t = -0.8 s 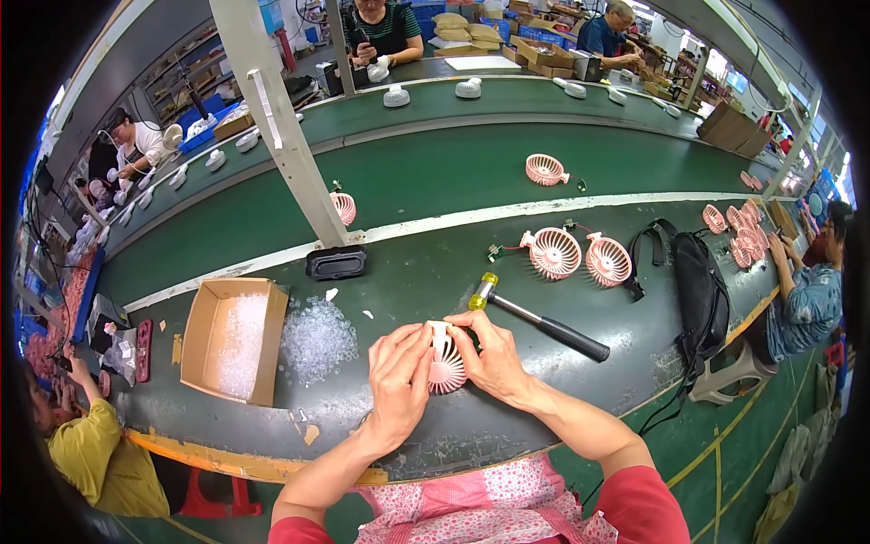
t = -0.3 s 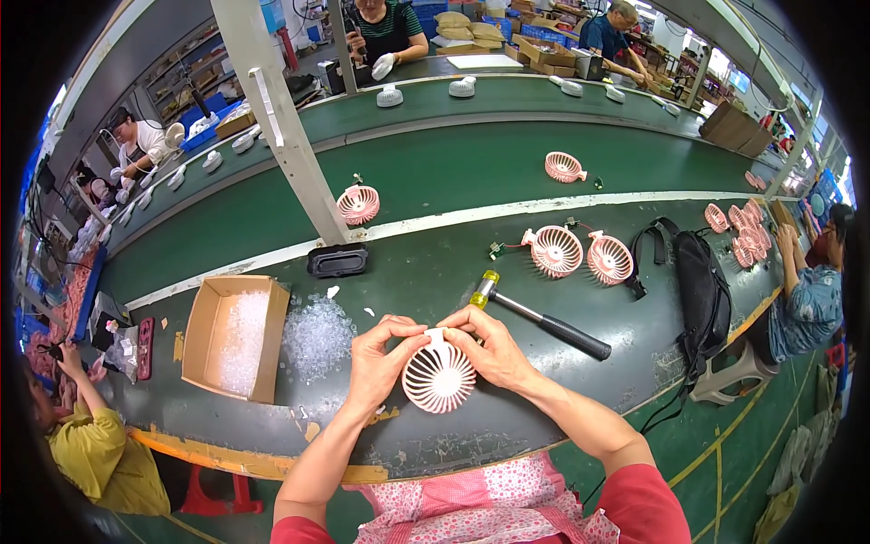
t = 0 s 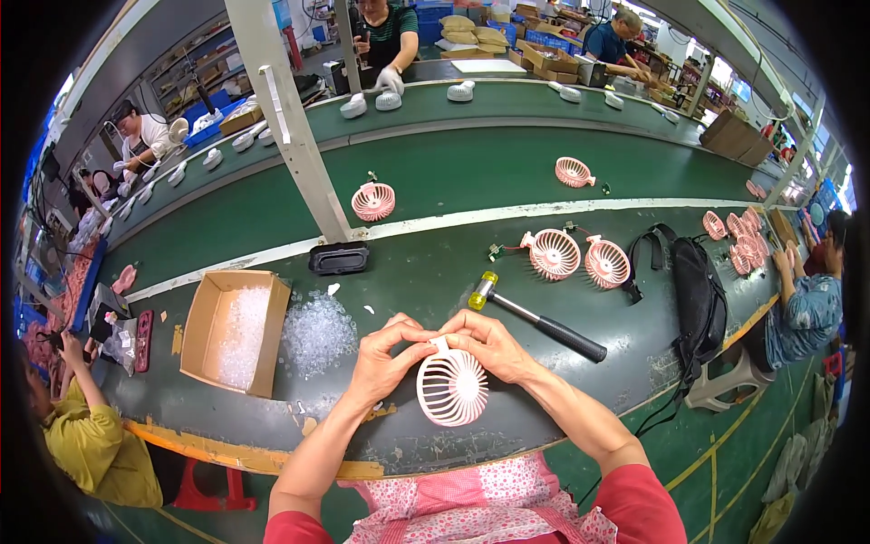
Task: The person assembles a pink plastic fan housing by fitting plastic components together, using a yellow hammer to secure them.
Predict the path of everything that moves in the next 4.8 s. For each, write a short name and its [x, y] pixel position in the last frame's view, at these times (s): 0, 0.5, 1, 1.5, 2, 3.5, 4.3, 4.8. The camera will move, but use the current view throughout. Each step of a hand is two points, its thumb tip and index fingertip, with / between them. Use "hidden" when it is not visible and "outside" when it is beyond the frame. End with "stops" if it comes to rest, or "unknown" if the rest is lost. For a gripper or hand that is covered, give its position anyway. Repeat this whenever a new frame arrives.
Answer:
pink round fan housing: [451, 385] [473, 233] [522, 186] stops
pink round fan housing: [372, 201] [372, 201] [420, 193] [431, 323] [437, 338] [440, 349] [437, 359] [436, 371]
yellow-headed hammer with black grip: [536, 320] [536, 320] [536, 320] [536, 320] [536, 320] [536, 320] [523, 305] [534, 317]
left hand: [433, 350]/[434, 337] [431, 325]/[426, 302] [444, 323]/[444, 304] [392, 315]/[386, 293] [464, 374]/[470, 358] [443, 357]/[436, 333] [454, 385]/[448, 357] [363, 321]/[361, 314]
right hand: [447, 338]/[438, 338] [487, 205]/[487, 202] [422, 201]/[426, 190] [472, 309]/[457, 310] [462, 320]/[447, 305] [454, 310]/[453, 312] [516, 322]/[507, 297] [492, 324]/[482, 302]

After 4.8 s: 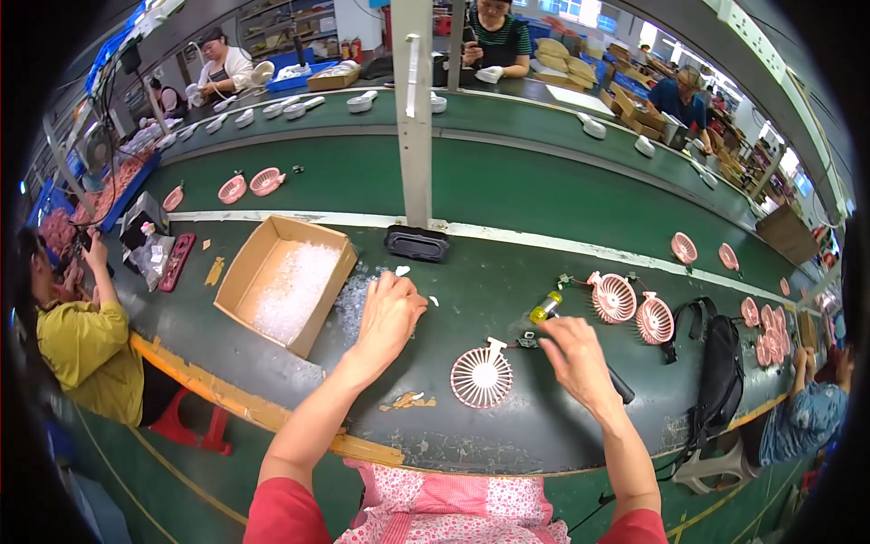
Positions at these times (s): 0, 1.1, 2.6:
pink round fan housing: [481, 377] [476, 377] [543, 264]
left hand: [424, 309]/[424, 302] [455, 320]/[457, 308] [481, 346]/[480, 310]
right hand: [546, 347]/[543, 323] [499, 349]/[497, 337] [558, 265]/[561, 255]

